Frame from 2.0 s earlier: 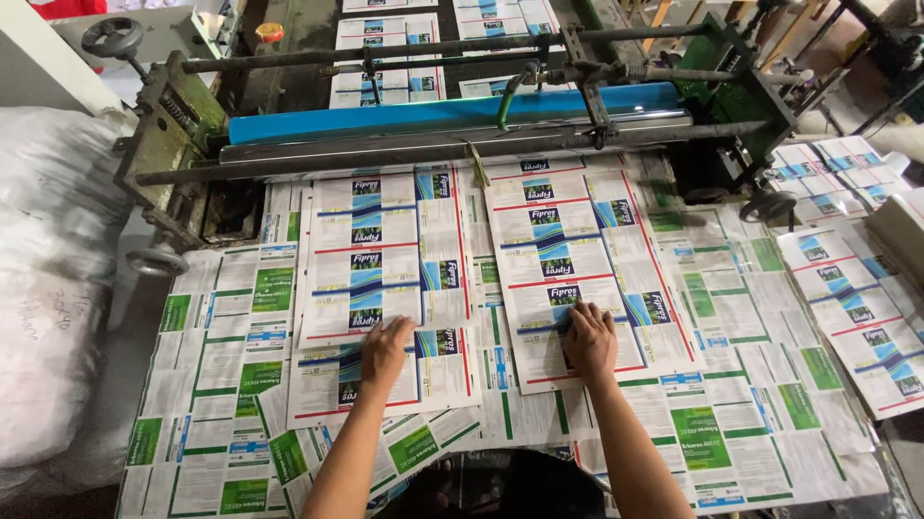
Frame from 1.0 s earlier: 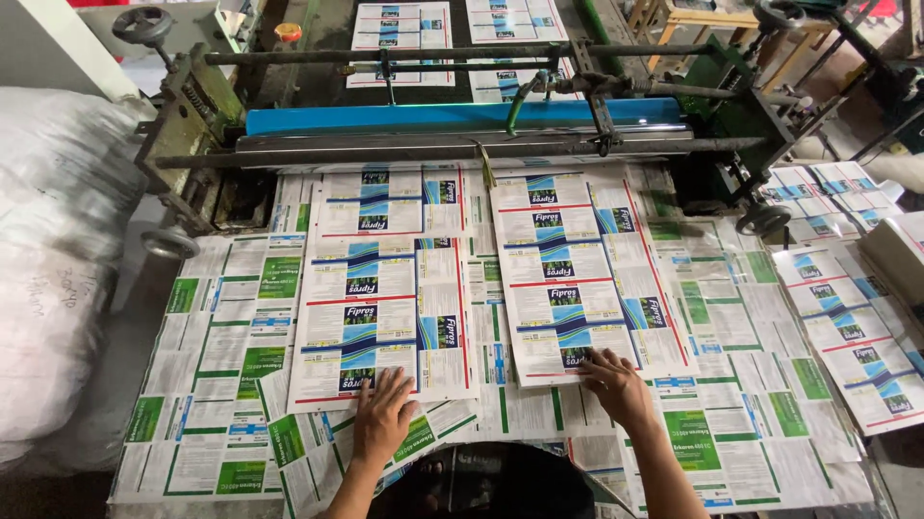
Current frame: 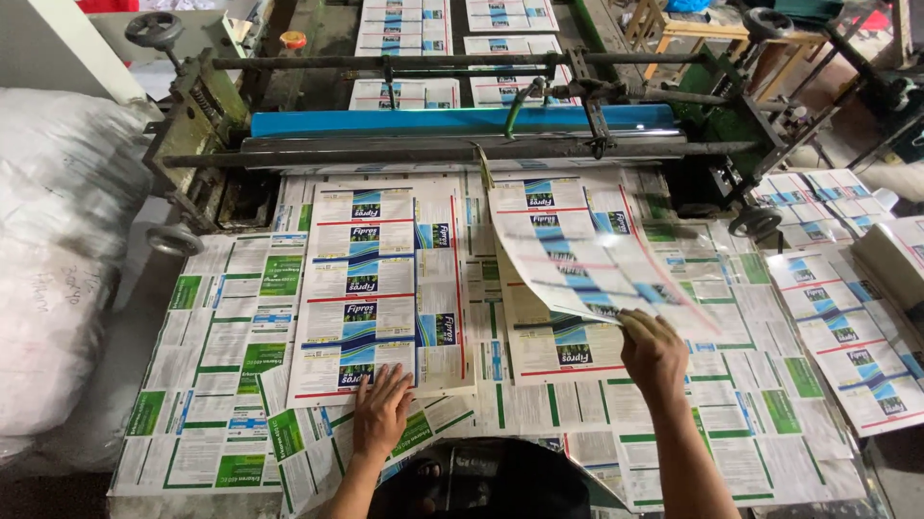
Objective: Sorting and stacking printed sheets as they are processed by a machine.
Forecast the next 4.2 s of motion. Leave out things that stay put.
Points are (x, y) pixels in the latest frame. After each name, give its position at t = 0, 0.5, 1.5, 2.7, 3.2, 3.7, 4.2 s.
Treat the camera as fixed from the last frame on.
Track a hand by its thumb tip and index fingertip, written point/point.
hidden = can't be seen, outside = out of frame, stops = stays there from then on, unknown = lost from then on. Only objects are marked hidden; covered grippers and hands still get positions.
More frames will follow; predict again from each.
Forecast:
printed Fipros sheet: (592, 257) (583, 260) (526, 67) stops
printed Fipros sheet: (375, 288) (375, 288) (403, 278) (393, 244) (395, 221) (390, 197) (390, 197)
printed Fipros sheet: (570, 343) (570, 343) (570, 343) (570, 343) (570, 343) (570, 343) (579, 269)
left hand: (410, 393)/(409, 373) (411, 390)/(410, 372) (402, 376)/(401, 375) (404, 341)/(416, 334) (412, 328)/(420, 323) (415, 398)/(407, 367) (409, 387)/(404, 376)
right hand: (622, 323)/(619, 319) (594, 377)/(579, 366) (580, 327)/(579, 305) (586, 323)/(583, 306) (583, 327)/(581, 307) (578, 384)/(577, 346) (595, 352)/(591, 347)

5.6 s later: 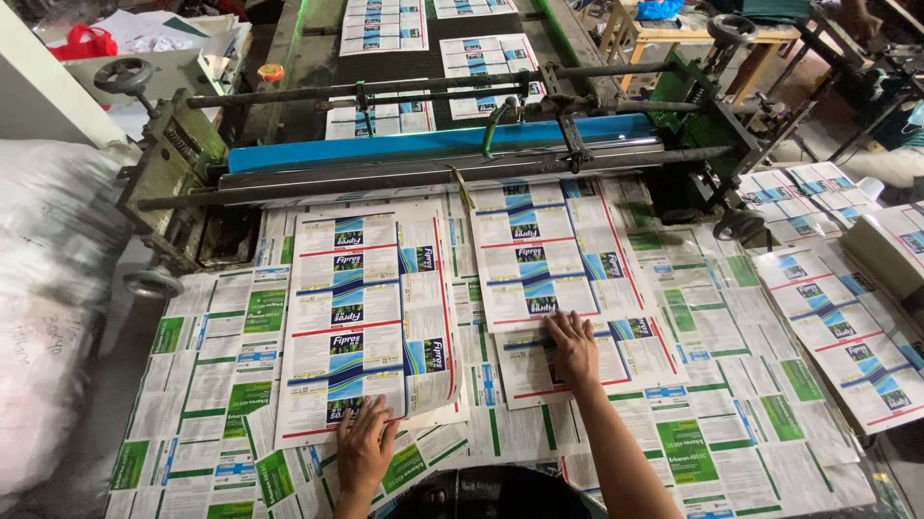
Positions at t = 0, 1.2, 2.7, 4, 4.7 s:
printed Fipros sheet: (553, 248) (474, 35) stops
printed Fipros sheet: (368, 320) (330, 297) (347, 94) stops
printed Fipros sheet: (585, 360) (585, 360) (562, 287) (547, 255) (485, 100)
printed Fipros sheet: hidden (326, 395) (326, 395) (357, 318) (346, 315)
left hand: (397, 420)/(389, 411) (387, 397)/(394, 383) (399, 427)/(393, 405) (395, 419)/(389, 420) (377, 391)/(382, 380)
right hand: (559, 339)/(548, 316) (564, 337)/(556, 321) (574, 380)/(573, 377) (562, 338)/(546, 323) (564, 334)/(560, 315)

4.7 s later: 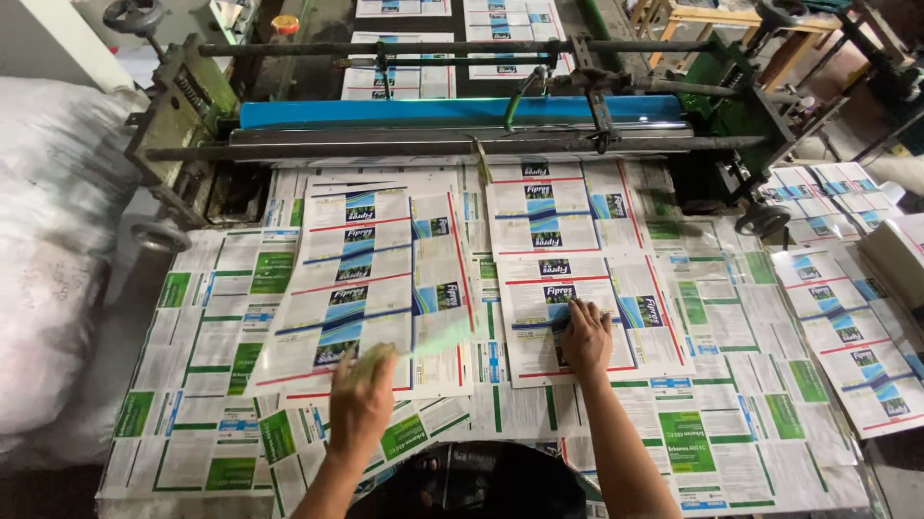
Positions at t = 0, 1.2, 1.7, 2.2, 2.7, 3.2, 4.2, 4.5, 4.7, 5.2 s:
printed Fipros sheet: (368, 288) (372, 224) (407, 67) stops
printed Fipros sheet: (585, 314) (585, 314) (585, 314) (580, 287) (590, 277) (582, 252) (564, 194) stops
printed Fipros sheet: hidden (360, 336) (360, 336) (360, 336) (360, 336) (360, 336) (390, 281) (389, 279) (386, 271) (376, 231)
left hand: (384, 365)/(390, 354) (401, 320)/(406, 308) (418, 398)/(409, 362) (411, 396)/(406, 371) (412, 390)/(406, 367) (412, 391)/(407, 368) (397, 354)/(395, 358) (401, 384)/(409, 369) (400, 378)/(412, 359) (398, 318)/(412, 305)
right hand: (574, 319)/(572, 299) (572, 319)/(571, 303) (570, 356)/(571, 342) (574, 368)/(575, 363) (591, 376)/(570, 366) (574, 351)/(560, 335) (569, 324)/(565, 301) (571, 320)/(566, 299) stops

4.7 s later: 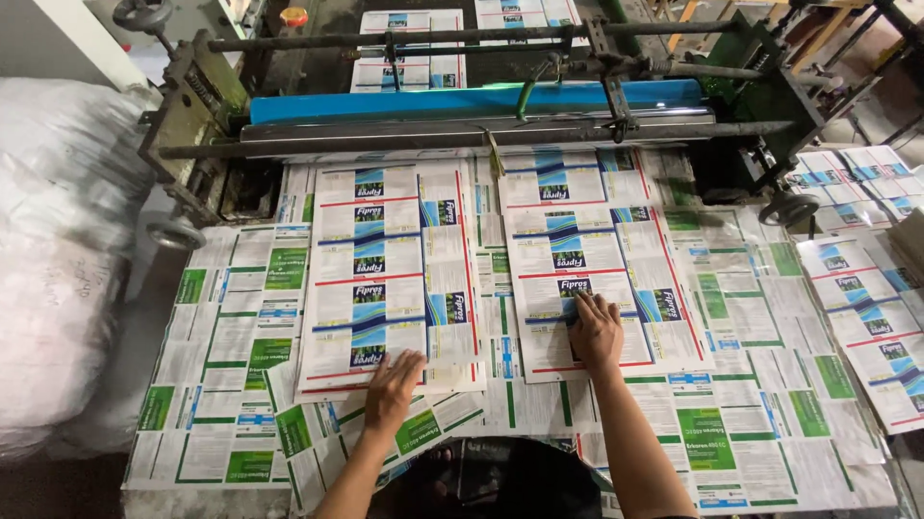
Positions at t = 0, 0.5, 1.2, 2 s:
printed Fipros sheet: (390, 271) (382, 228) (373, 187) (373, 187)
printed Fipros sheet: (595, 288) (595, 288) (595, 288) (586, 261)
left hand: (409, 372)/(420, 354) (408, 312)/(421, 299) (420, 391)/(404, 353) (414, 383)/(408, 378)
right hand: (584, 313)/(578, 294) (584, 313)/(578, 296) (574, 378)/(574, 342) (589, 368)/(571, 352)

